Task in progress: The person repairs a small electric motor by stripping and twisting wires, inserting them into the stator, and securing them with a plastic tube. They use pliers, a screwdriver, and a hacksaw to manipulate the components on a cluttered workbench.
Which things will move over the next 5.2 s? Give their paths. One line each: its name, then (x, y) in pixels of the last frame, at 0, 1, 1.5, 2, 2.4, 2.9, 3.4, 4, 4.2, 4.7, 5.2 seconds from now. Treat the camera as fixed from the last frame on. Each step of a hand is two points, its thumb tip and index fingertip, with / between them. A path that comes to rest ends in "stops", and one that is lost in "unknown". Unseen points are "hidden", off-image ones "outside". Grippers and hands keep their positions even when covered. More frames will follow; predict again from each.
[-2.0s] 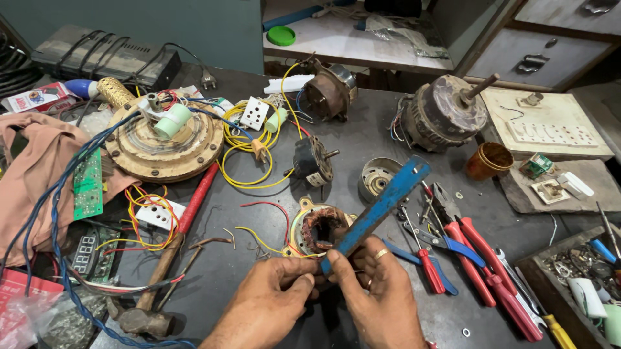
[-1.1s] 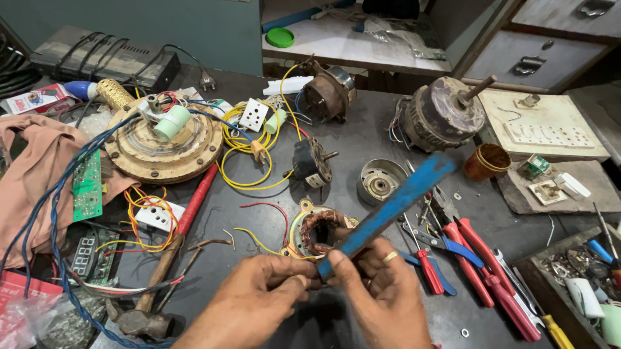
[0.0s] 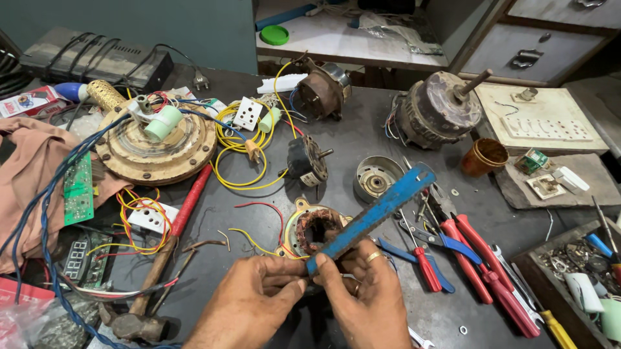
blue hacksaw blade: (372, 217) (389, 210) (370, 217) (394, 208) (370, 219) (376, 221) (372, 222) (422, 199) (426, 196) (398, 233) (412, 251)
right hand: (321, 262)/(329, 239) (331, 254)/(339, 228) (320, 261)/(329, 236) (333, 253)/(341, 228) (319, 264)/(330, 236) (321, 264)/(331, 232) (320, 261)/(331, 235) (353, 241)/(361, 220) (369, 231)/(375, 215) (343, 261)/(352, 251) (348, 267)/(356, 260)

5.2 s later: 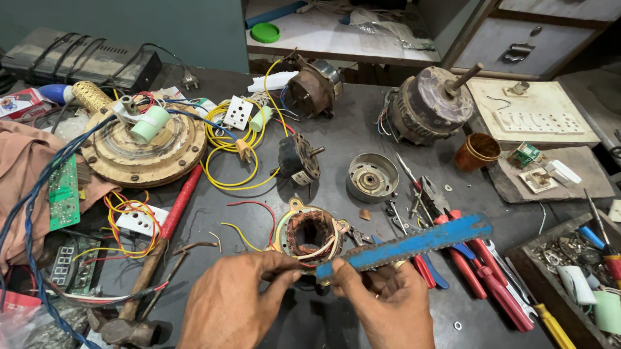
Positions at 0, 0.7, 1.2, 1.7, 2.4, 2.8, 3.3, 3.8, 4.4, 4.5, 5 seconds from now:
blue hacksaw blade: (404, 248) (410, 242) (413, 241) (405, 212) (365, 219) (358, 199) (368, 219) (375, 194) (399, 185) (397, 183) (399, 189)
copper-wound motor stator with lead wires: (310, 237) (306, 238) (306, 239) (307, 242) (303, 250) (305, 252) (308, 283) stops
left hand: (293, 278)/(294, 264) (315, 267)/(311, 252) (311, 278)/(311, 254) (303, 305)/(269, 281) (271, 266)/(266, 252) (269, 262)/(259, 249) (268, 256)/(265, 231) (277, 254)/(258, 226) (282, 252)/(274, 243) (286, 252)/(273, 245) (289, 243)/(275, 244)
right hand: (340, 266)/(348, 259) (350, 261)/(357, 253) (353, 258)/(361, 249) (381, 229)/(366, 223) (356, 243)/(353, 245) (355, 240)/(343, 222) (373, 237)/(366, 243) (366, 228)/(358, 228) (344, 228)/(348, 208) (339, 230)/(345, 207) (337, 235)/(341, 217)

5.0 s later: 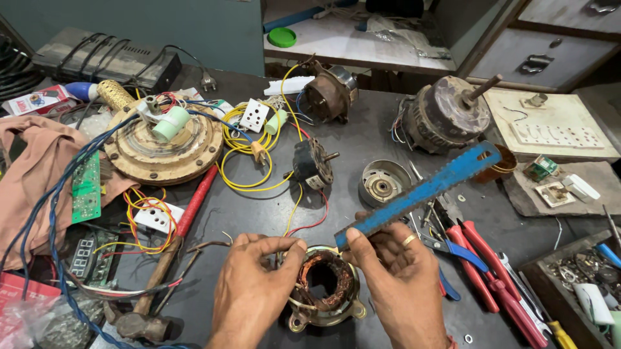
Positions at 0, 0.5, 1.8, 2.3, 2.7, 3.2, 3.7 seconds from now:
blue hacksaw blade: (417, 196) (396, 201) (374, 201) (400, 196) (373, 206) (375, 206) (395, 200)
left hand: (305, 244)/(290, 244) (303, 262)/(297, 252) (302, 263)/(301, 250) (296, 264)/(295, 246) (302, 263)/(297, 249) (300, 265)/(299, 250) (292, 260)/(294, 247)
right hand: (354, 238)/(358, 221) (342, 245)/(343, 235) (324, 244)/(323, 238) (341, 235)/(343, 231) (324, 249)/(325, 243) (324, 247)/(324, 241) (336, 238)/(338, 231)

